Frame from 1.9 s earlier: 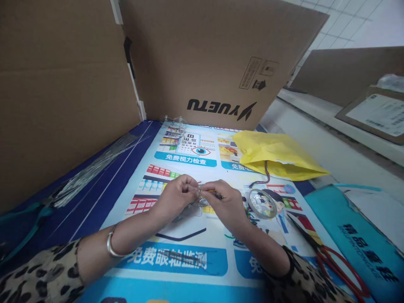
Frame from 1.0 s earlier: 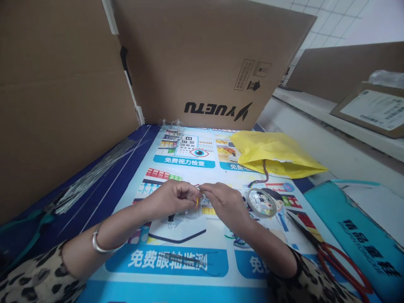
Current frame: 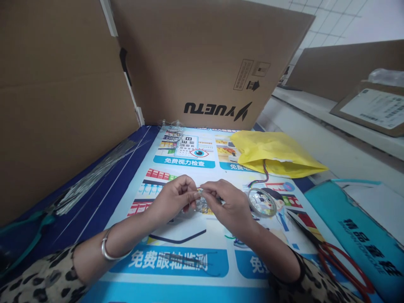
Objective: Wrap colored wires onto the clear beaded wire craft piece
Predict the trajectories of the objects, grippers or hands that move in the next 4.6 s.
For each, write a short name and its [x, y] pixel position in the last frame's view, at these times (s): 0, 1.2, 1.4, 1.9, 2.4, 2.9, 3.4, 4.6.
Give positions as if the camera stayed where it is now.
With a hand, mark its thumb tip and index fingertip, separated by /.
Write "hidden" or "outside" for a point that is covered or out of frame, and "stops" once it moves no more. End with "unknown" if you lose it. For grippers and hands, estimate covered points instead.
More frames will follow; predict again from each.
silver wire craft piece: [198, 203] [191, 209] [192, 209] [201, 210] [201, 210] [198, 202] [197, 203] [197, 208]
yellow wire: [199, 193] [199, 199] [196, 201] [198, 199] [199, 197] [199, 197] [200, 194] [201, 200]
left hand: [202, 193]/[195, 193] [200, 199]/[192, 199] [199, 200]/[191, 197] [195, 198]/[191, 199] [195, 195]/[194, 199] [188, 190]/[185, 200] [190, 197]/[186, 205] [189, 201]/[191, 206]
right hand: [207, 192]/[200, 189] [205, 198]/[201, 204] [202, 201]/[200, 207] [205, 194]/[197, 194] [204, 196]/[199, 200] [212, 195]/[208, 201] [212, 196]/[209, 202] [204, 201]/[200, 204]

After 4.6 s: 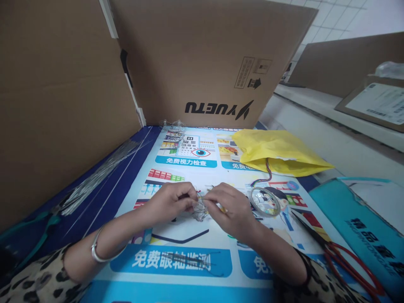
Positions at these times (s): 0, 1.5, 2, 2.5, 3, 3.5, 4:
silver wire craft piece: [199, 208] [198, 219] [199, 211] [200, 203] [192, 197] stops
yellow wire: [203, 199] [198, 199] [201, 199] [201, 191] [192, 189] stops
left hand: [191, 201]/[193, 206] [194, 197]/[192, 200] [192, 194]/[190, 198] [192, 191]/[189, 196] [192, 184]/[189, 188] [195, 187]/[191, 189] [187, 188]/[184, 190]
right hand: [206, 201]/[202, 204] [204, 198]/[196, 197] [211, 203]/[206, 207] [216, 198]/[212, 203] [214, 192]/[212, 197] [252, 215]/[246, 220] [250, 224]/[249, 231]

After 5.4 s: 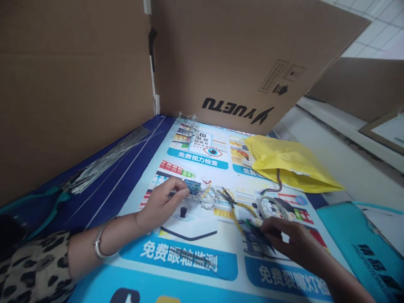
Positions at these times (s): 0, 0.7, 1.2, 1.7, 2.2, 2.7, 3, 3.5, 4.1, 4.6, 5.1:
purple wire: hidden hidden hidden hidden hidden hidden hidden hidden [248, 218] [252, 223] [252, 231]
left hand: [186, 190]/[186, 194] [187, 194]/[187, 193] [188, 200]/[190, 198] [250, 277]/[259, 257] [249, 274]/[251, 246] [247, 273]/[250, 247] [247, 271]/[251, 248] [246, 272]/[243, 249] [246, 271]/[242, 248] [245, 272]/[248, 246] [244, 232]/[246, 231]
right hand: [268, 234]/[263, 237] [272, 230]/[265, 233] [269, 232]/[267, 239] [256, 242]/[256, 235] [258, 240]/[261, 245] [265, 238]/[268, 244] [270, 241]/[269, 244] [258, 231]/[256, 233] [252, 226]/[260, 235] [259, 230]/[265, 235] [263, 243]/[264, 245]

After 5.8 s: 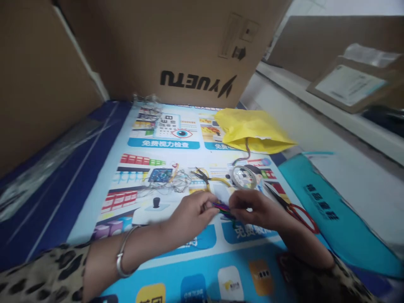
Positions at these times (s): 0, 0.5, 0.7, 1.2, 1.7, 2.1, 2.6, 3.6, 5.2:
left hand: [216, 210]/[218, 207] [218, 214]/[218, 214] [219, 213]/[218, 215] [218, 214]/[218, 214] [219, 213]/[216, 215] [212, 215]/[219, 215] [211, 218]/[219, 216] [211, 219]/[217, 220] [214, 220]/[221, 217]
right hand: [231, 212]/[233, 213] [227, 212]/[232, 216] [228, 211]/[232, 215] [226, 209]/[223, 212] [229, 209]/[232, 213] [231, 207]/[234, 213] [234, 210]/[238, 214] [233, 206]/[240, 212] unknown

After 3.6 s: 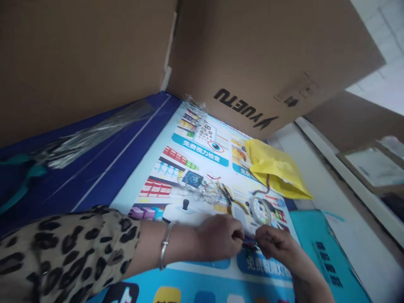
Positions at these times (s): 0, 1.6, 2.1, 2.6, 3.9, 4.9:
bundle of colored wires: [250, 244] [245, 244] [245, 241] [246, 239] [257, 236] [264, 240]
left hand: [236, 241]/[240, 244] [238, 243]/[241, 242] [239, 246]/[241, 244] [236, 242]/[238, 243] [239, 234]/[237, 225] [245, 226]/[239, 232]

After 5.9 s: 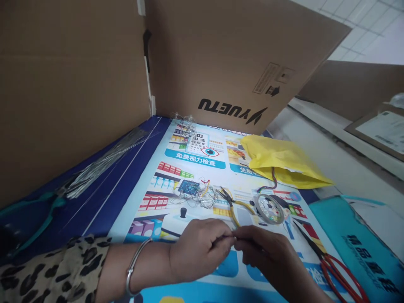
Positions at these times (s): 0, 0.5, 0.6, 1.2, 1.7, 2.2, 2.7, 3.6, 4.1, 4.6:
silver wire craft piece: [196, 192] [196, 192] [196, 192] [198, 195] [197, 194] [199, 196] [210, 194] [216, 195] [216, 197] [213, 201]
purple wire: [234, 237] [218, 228] [221, 211] [199, 224] [196, 219] [219, 206] [238, 204] [233, 209] [238, 207] [238, 209]
left hand: [229, 238]/[231, 247] [211, 237]/[211, 245] [206, 231]/[207, 237] [191, 203]/[194, 198] [192, 201]/[194, 202] [190, 195]/[191, 197] [202, 193]/[201, 194] [207, 201]/[207, 202] [206, 201]/[209, 206] [201, 202]/[205, 207]
right hand: [237, 241]/[231, 242] [229, 223]/[229, 232] [231, 217]/[231, 226] [208, 225]/[204, 231] [204, 223]/[200, 230] [221, 214]/[219, 222] [242, 210]/[243, 219] [238, 215]/[237, 221] [243, 214]/[242, 219] [242, 214]/[242, 219]

